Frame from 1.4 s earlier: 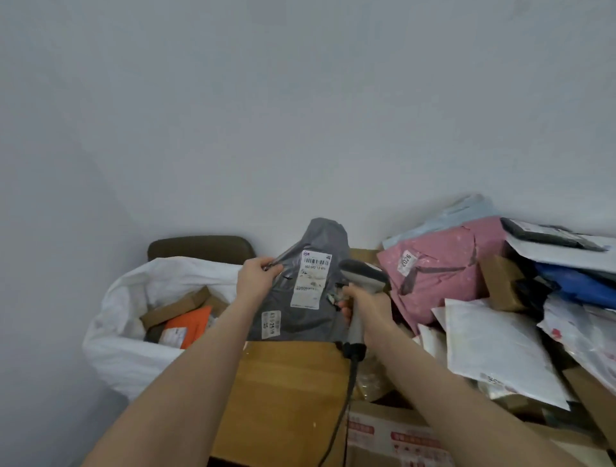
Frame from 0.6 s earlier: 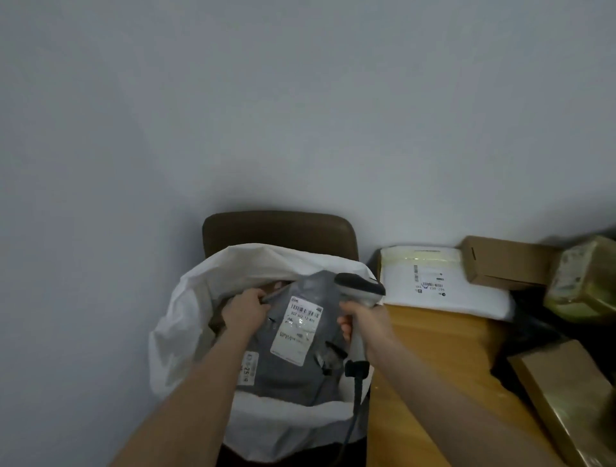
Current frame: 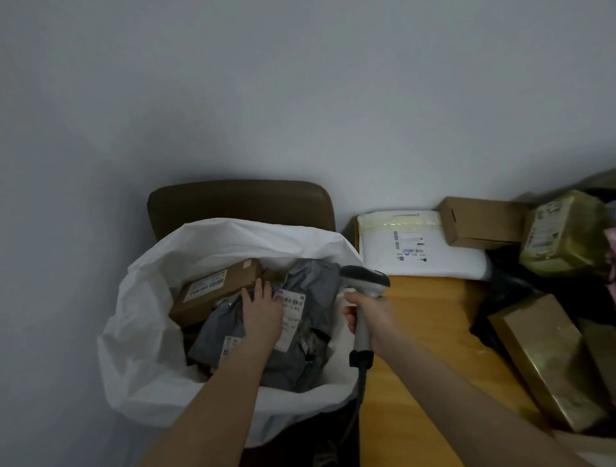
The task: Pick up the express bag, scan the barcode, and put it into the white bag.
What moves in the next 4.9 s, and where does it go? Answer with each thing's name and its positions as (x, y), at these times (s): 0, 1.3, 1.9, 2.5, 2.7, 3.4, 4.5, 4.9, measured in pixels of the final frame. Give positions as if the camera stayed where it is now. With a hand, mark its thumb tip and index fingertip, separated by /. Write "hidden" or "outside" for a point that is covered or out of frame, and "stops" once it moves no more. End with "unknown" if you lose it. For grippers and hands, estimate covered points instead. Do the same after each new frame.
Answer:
handheld barcode scanner: (364, 294) outside outside outside outside outside outside outside
gray plastic express bag: (277, 327) (302, 347) stops
white padded express bag: (587, 287) (587, 287) (575, 297) (567, 269) (559, 268) (514, 243) (521, 244) (514, 245)
left hand: (276, 314)/(278, 287) outside outside outside outside outside outside (612, 329)/(589, 314)
right hand: (344, 301)/(344, 306) outside outside outside outside outside outside outside

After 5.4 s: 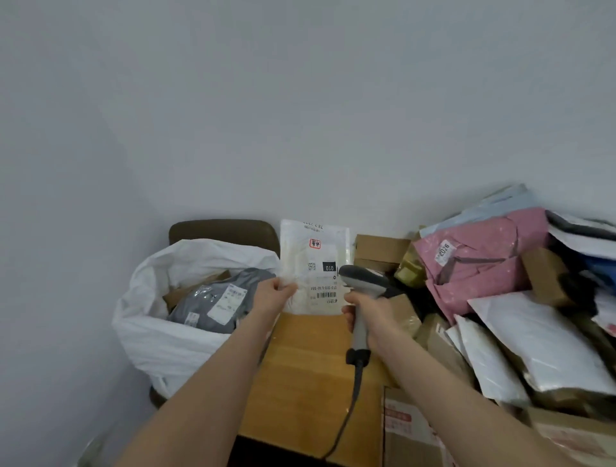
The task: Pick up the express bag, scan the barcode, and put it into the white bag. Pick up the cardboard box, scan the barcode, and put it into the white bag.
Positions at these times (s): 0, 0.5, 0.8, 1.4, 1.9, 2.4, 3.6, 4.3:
handheld barcode scanner: (362, 294) (253, 266) (231, 268) (271, 272) (406, 356) (510, 385) (488, 443) (492, 286)
white padded express bag: (315, 268) (221, 279) (214, 299) (206, 296) (213, 299) stops
cardboard box with red-printed tape: (414, 431) (414, 431) (414, 431) (414, 431) (414, 431) (414, 431) (397, 410) (396, 261)
left hand: (293, 286)/(293, 286) (197, 285)/(198, 287) (182, 299)/(182, 300) (247, 277)/(244, 261) (357, 331)/(357, 309) (415, 355)/(404, 336) (360, 376)/(351, 374) (348, 259)/(347, 229)
right hand: (343, 299)/(343, 302) (242, 275)/(240, 277) (221, 277)/(220, 276) (257, 269)/(258, 277) (384, 350)/(386, 360) (482, 376)/(485, 387) (461, 448)/(467, 433) (468, 259)/(460, 279)

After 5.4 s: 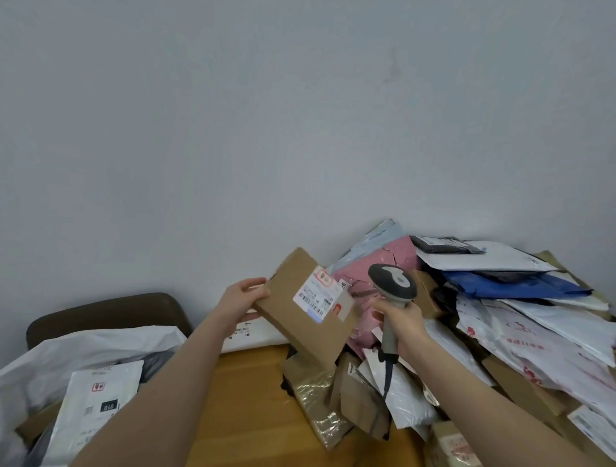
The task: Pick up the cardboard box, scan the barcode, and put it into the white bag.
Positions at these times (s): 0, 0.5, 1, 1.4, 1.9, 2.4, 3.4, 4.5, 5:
handheld barcode scanner: (393, 297) (371, 293) (386, 302) (384, 305) (349, 338) (347, 342) (197, 349) (122, 360) (118, 361)
cardboard box with red-printed tape: (308, 306) (307, 341) (312, 296) (312, 290) (311, 306) (311, 310) (161, 367) (103, 389) (68, 399)
left hand: (270, 290)/(267, 280) (303, 278)/(305, 261) (270, 281)/(243, 273) (275, 309)/(268, 302) (273, 316)/(263, 304) (274, 320)/(263, 308) (110, 392)/(97, 394) (79, 407)/(85, 374) (79, 401)/(74, 372)
right hand: (369, 303)/(376, 301) (348, 305)/(354, 298) (360, 301)/(370, 303) (361, 302)/(367, 307) (332, 345)/(333, 359) (330, 355)/(333, 369) (178, 363)/(182, 368) (101, 369)/(119, 366) (98, 372)/(106, 373)

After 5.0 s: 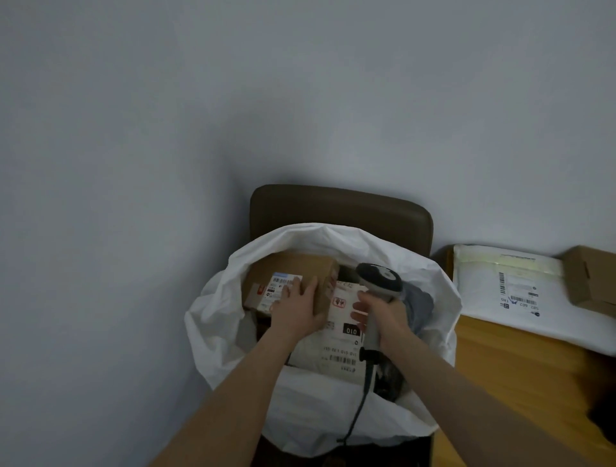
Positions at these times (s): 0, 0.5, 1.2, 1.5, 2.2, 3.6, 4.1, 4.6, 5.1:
handheld barcode scanner: (378, 293) (397, 311) outside outside outside outside outside outside outside
left hand: (324, 314)/(312, 274) (320, 307)/(308, 272) (537, 460)/(528, 406) outside outside outside outside outside outside
right hand: (356, 297)/(359, 298) (375, 311)/(375, 319) outside outside outside outside outside outside outside

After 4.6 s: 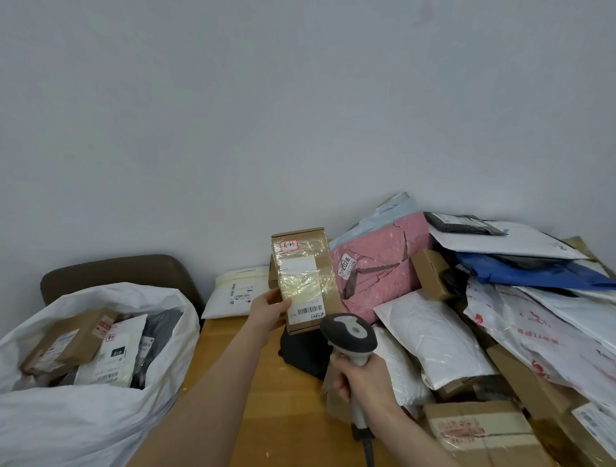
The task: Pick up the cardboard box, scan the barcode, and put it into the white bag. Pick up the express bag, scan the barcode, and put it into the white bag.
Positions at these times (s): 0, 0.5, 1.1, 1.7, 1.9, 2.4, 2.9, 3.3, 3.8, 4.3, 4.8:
handheld barcode scanner: (350, 349) (344, 360) (343, 360) (301, 328) (251, 319) (187, 311) (195, 325) (181, 302) (200, 306) (245, 323) (412, 367)
cardboard box with glossy yellowish tape: (305, 279) (301, 284) (299, 285) (249, 296) (198, 306) (116, 326) (141, 347) (145, 342) (140, 347) (144, 343) (144, 343)
left hand: (290, 302)/(284, 291) (284, 307)/(278, 295) (282, 308)/(275, 296) (234, 322)/(228, 315) (182, 334)/(175, 327) (98, 336)/(92, 326) (123, 351)/(127, 332) (138, 343)/(142, 324) (139, 330)/(137, 324) (200, 300)/(205, 286) (335, 341)/(335, 321)
right hand: (332, 358)/(335, 371) (329, 375)/(331, 386) (327, 374)/(331, 387) (283, 340)/(285, 346) (232, 332)/(236, 334) (169, 320)/(175, 323) (176, 335)/(185, 334) (161, 313)/(174, 307) (184, 318)/(186, 317) (229, 326)/(229, 334) (389, 372)/(391, 382)

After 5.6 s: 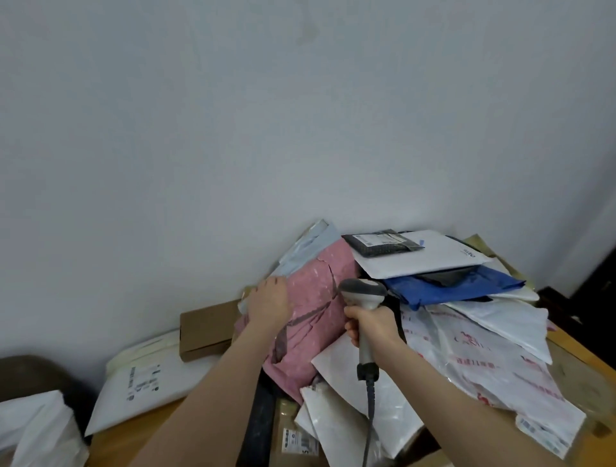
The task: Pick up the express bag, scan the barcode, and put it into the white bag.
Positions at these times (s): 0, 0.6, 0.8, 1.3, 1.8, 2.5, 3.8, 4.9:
handheld barcode scanner: (364, 304) (417, 282) (426, 286) (433, 275) (422, 303) (380, 325) (376, 385) (296, 391)
pink plastic express bag: (303, 313) (294, 276) (307, 281) (326, 286) (313, 306) (303, 313) (279, 321) (199, 361)
left hand: (291, 298)/(282, 283) (260, 269)/(264, 265) (262, 284)/(274, 277) (273, 304)/(278, 299) (266, 317)/(252, 302) (266, 319)/(259, 317) (242, 355)/(231, 353) (135, 431)/(127, 427)
right hand: (345, 316)/(346, 321) (398, 262)/(394, 279) (397, 276)/(395, 285) (407, 299)/(410, 287) (401, 327)/(405, 314) (355, 345)/(357, 333) (359, 409)/(363, 415) (272, 412)/(274, 413)

